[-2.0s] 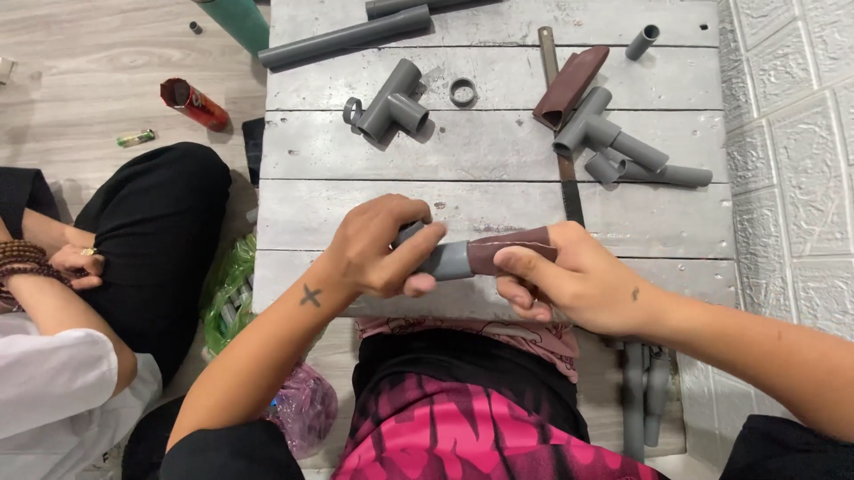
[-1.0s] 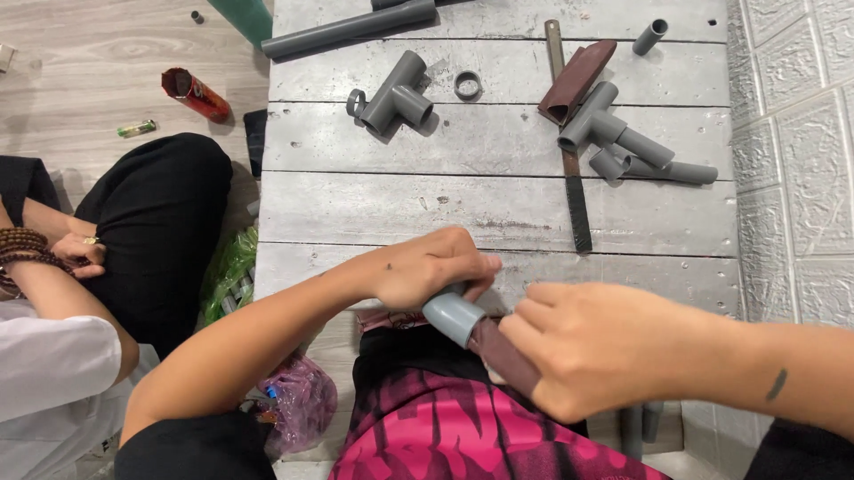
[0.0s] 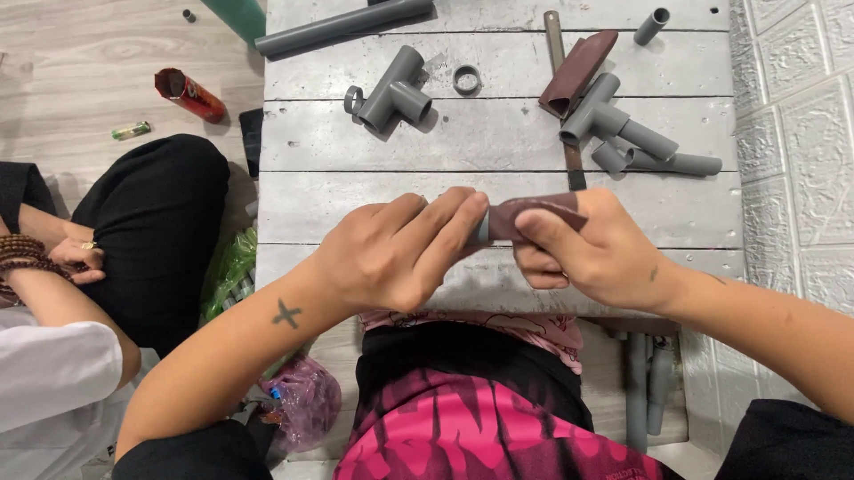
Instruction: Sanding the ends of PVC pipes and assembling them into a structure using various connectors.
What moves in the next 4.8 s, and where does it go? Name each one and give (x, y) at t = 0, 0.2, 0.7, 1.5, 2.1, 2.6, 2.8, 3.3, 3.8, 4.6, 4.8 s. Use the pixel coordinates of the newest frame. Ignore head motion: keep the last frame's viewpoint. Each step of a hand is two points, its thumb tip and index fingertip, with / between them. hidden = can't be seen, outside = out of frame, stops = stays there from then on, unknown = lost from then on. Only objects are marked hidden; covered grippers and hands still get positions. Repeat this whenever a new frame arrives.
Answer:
gray PVC elbow fitting: (472, 229) (470, 250) (439, 282) (450, 168) (464, 232) (390, 230) (366, 156) (424, 143) (387, 125) (413, 145) (420, 134)
maroon sandpaper roll: (531, 216) (540, 252) (488, 338) hidden (510, 266) (474, 262) (589, 107) (494, 93) (497, 132) (477, 122) (485, 112)
left hand: (470, 218)/(479, 185) (483, 255)/(491, 208) (441, 340)/(452, 303) (471, 145)/(451, 153) (462, 248)/(448, 244) (413, 282)/(384, 266) (408, 186)/(381, 179) (476, 156)/(445, 161) (383, 85)/(406, 83) (412, 137)/(440, 119) (422, 133)/(445, 110)
right hand: (519, 210)/(538, 272) (522, 250)/(556, 294) (526, 344)/(522, 330) (488, 159)/(525, 229) (484, 266)/(550, 266) (534, 236)/(552, 231) (570, 162)/(569, 125) (487, 129)/(532, 134) (511, 135)/(526, 126) (492, 124)/(519, 130) (493, 116)/(522, 126)

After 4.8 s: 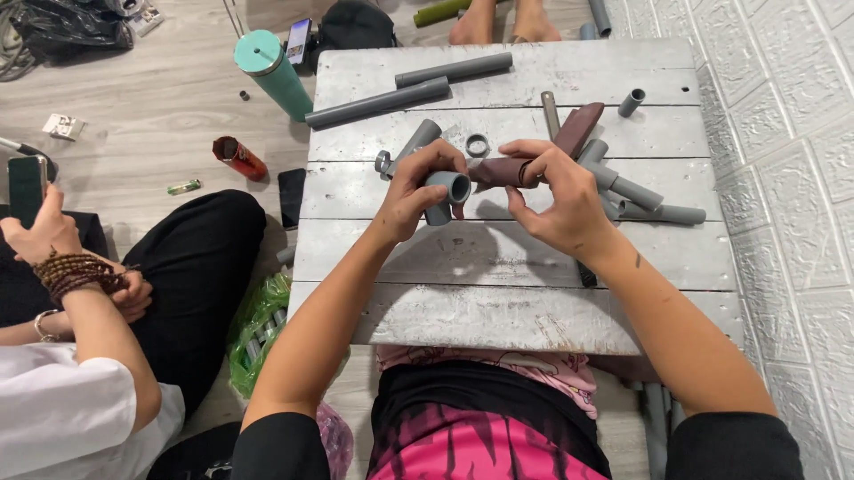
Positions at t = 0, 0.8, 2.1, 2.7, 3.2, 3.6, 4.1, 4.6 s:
gray PVC elbow fitting: (444, 193) (437, 172) (468, 203) (467, 205) (469, 204) (467, 207) (468, 215) (470, 213)
maroon sandpaper roll: (503, 172) (460, 219) stops
gray PVC tee with attached pipe: (603, 173) (575, 176) (545, 187) (534, 201) (538, 201) (536, 204) stops
left hand: (446, 193)/(465, 175) (448, 169)/(448, 145) (481, 218)/(499, 196) (496, 225)/(494, 199) (497, 221)/(494, 195) (495, 228)/(490, 198) (505, 233)/(496, 208) (503, 229)/(494, 205)
right hand: (504, 181)/(528, 188) (573, 142)/(573, 138) (506, 223)/(548, 189) (501, 217)/(508, 212) (502, 213)/(508, 212) (500, 221)/(505, 220) stops

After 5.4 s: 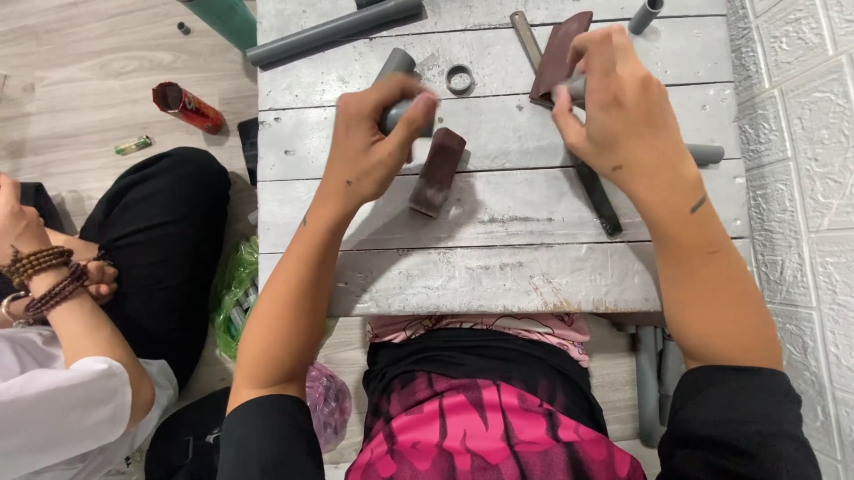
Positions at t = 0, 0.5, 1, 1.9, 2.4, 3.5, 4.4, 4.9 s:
gray PVC elbow fitting: (404, 117) (387, 185) (413, 182) (378, 182) stops
maroon sandpaper roll: (436, 172) (436, 172) (458, 171) (474, 140) (477, 102) outside (443, 92) (454, 111)
gray PVC tee with attached pipe: (576, 92) (645, 106) stops
left hand: (432, 101)/(438, 107) (388, 164)/(381, 164) (420, 159)/(425, 151) (428, 114)/(450, 92) (438, 116)/(441, 69) (433, 119)/(448, 94) (465, 127)/(432, 6) (446, 115)/(431, 50)
right hand: (567, 85)/(578, 49) (482, 154)/(465, 120) (471, 178)/(446, 145) (474, 143)/(490, 124) (504, 152)/(504, 61) outside (484, 144)/(494, 125) (502, 129)/(456, 83)

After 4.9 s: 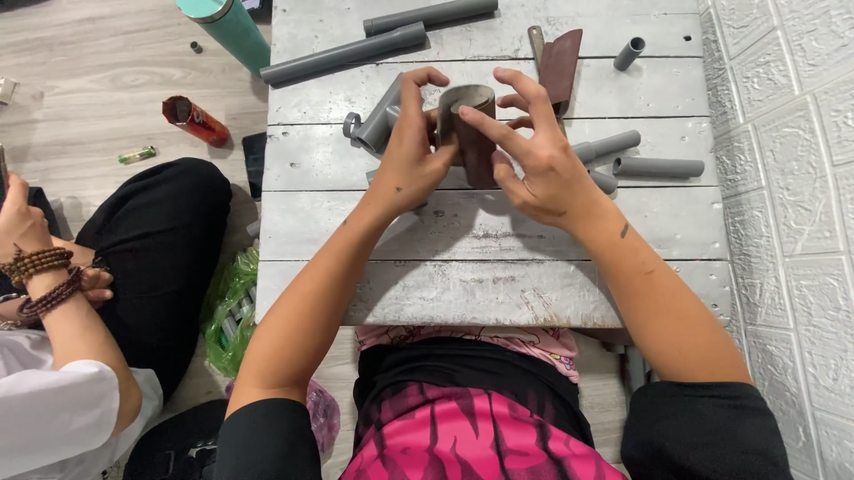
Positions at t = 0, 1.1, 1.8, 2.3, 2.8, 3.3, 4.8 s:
maroon sandpaper roll: (471, 133) (523, 116) (517, 187) (524, 174) (523, 164) (512, 145) (499, 117)
left hand: (452, 141)/(443, 82) (489, 158)/(478, 97) (474, 135)/(486, 133) (483, 143)/(488, 115) (484, 138)/(485, 110) (491, 143)/(497, 117) (481, 148)/(474, 56)
right hand: (504, 156)/(465, 112) (583, 91)/(579, 45) (516, 154)/(511, 133) (513, 145)/(501, 128) (512, 144)/(504, 128) (516, 133)/(510, 140) (512, 136)/(503, 102)

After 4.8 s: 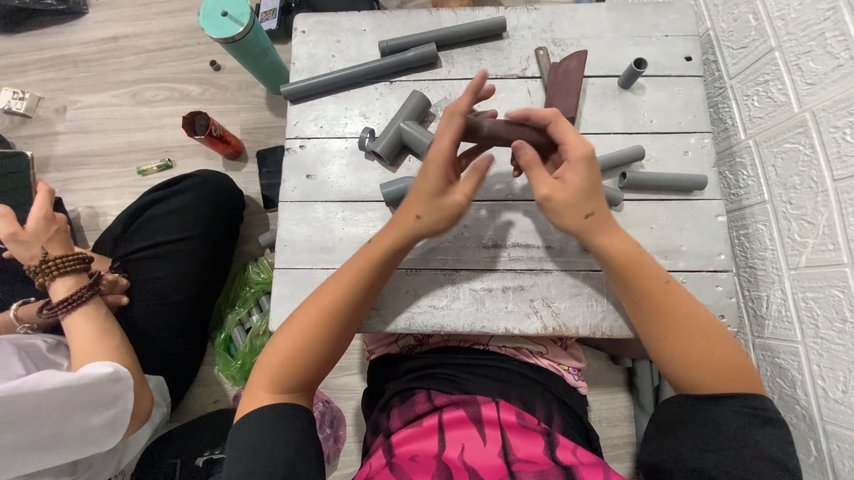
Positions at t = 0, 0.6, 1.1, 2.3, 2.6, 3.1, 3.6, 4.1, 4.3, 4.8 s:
gray PVC elbow fitting: (398, 191) (410, 194) (420, 197) (477, 162) (476, 164) (473, 166) (474, 181) (490, 182) (454, 140) (474, 153)
maroon sandpaper roll: (504, 133) (503, 140) (501, 158) (506, 166) (497, 173) (492, 174) (505, 185) (519, 196) (503, 148) (502, 158)
left hand: (487, 162)/(482, 76) (489, 155)/(492, 95) (397, 187)/(439, 167) (491, 187)/(503, 147) (492, 190)/(496, 151) (489, 186)/(490, 160) (486, 194)/(488, 175) (483, 199)/(502, 166) (454, 146)/(465, 120) (465, 144)/(483, 138)
right hand: (517, 151)/(508, 119) (511, 156)/(513, 124) (489, 176)/(491, 140) (501, 175)/(511, 156) (499, 180)/(506, 159) (497, 187)/(504, 166) (509, 195)/(507, 194) (502, 221)/(494, 203) (505, 189)/(512, 130) (515, 171)/(505, 143)

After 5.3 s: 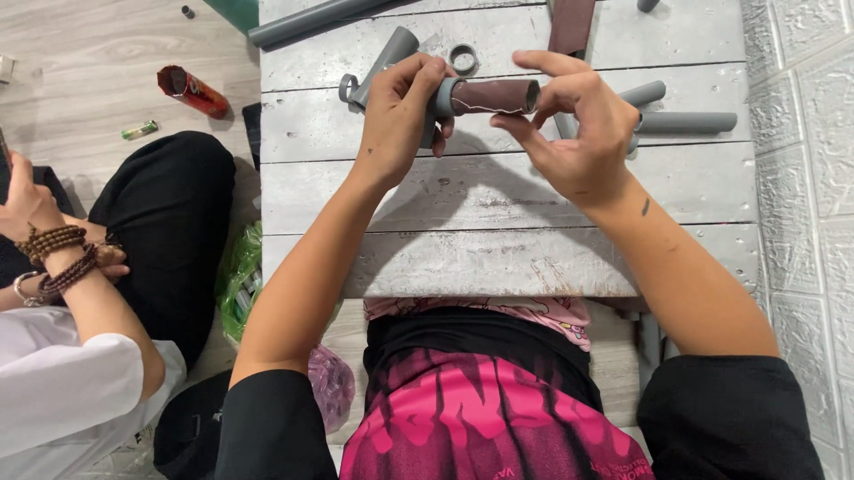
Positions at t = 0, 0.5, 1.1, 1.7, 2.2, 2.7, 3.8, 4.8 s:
gray PVC elbow fitting: (439, 104) (438, 109) (458, 122) (445, 112) (458, 124) (466, 142) (451, 117) (438, 112)
maroon sandpaper roll: (494, 97) (493, 120) (510, 127) (468, 117) (471, 137) (482, 152) (466, 129) (455, 115)
left hand: (437, 63)/(455, 85) (442, 70)/(444, 115) (447, 91)/(460, 104) (438, 69)/(429, 120) (447, 74)/(439, 120) (462, 109)/(451, 132) (446, 66)/(436, 102) (435, 63)/(438, 108)
right hand: (490, 112)/(541, 98) (481, 156)/(459, 137) (516, 111)/(485, 149) (489, 107)/(493, 107) (484, 144)/(502, 142) (473, 179)/(515, 179) (473, 139)/(487, 138) (483, 111)/(482, 110)

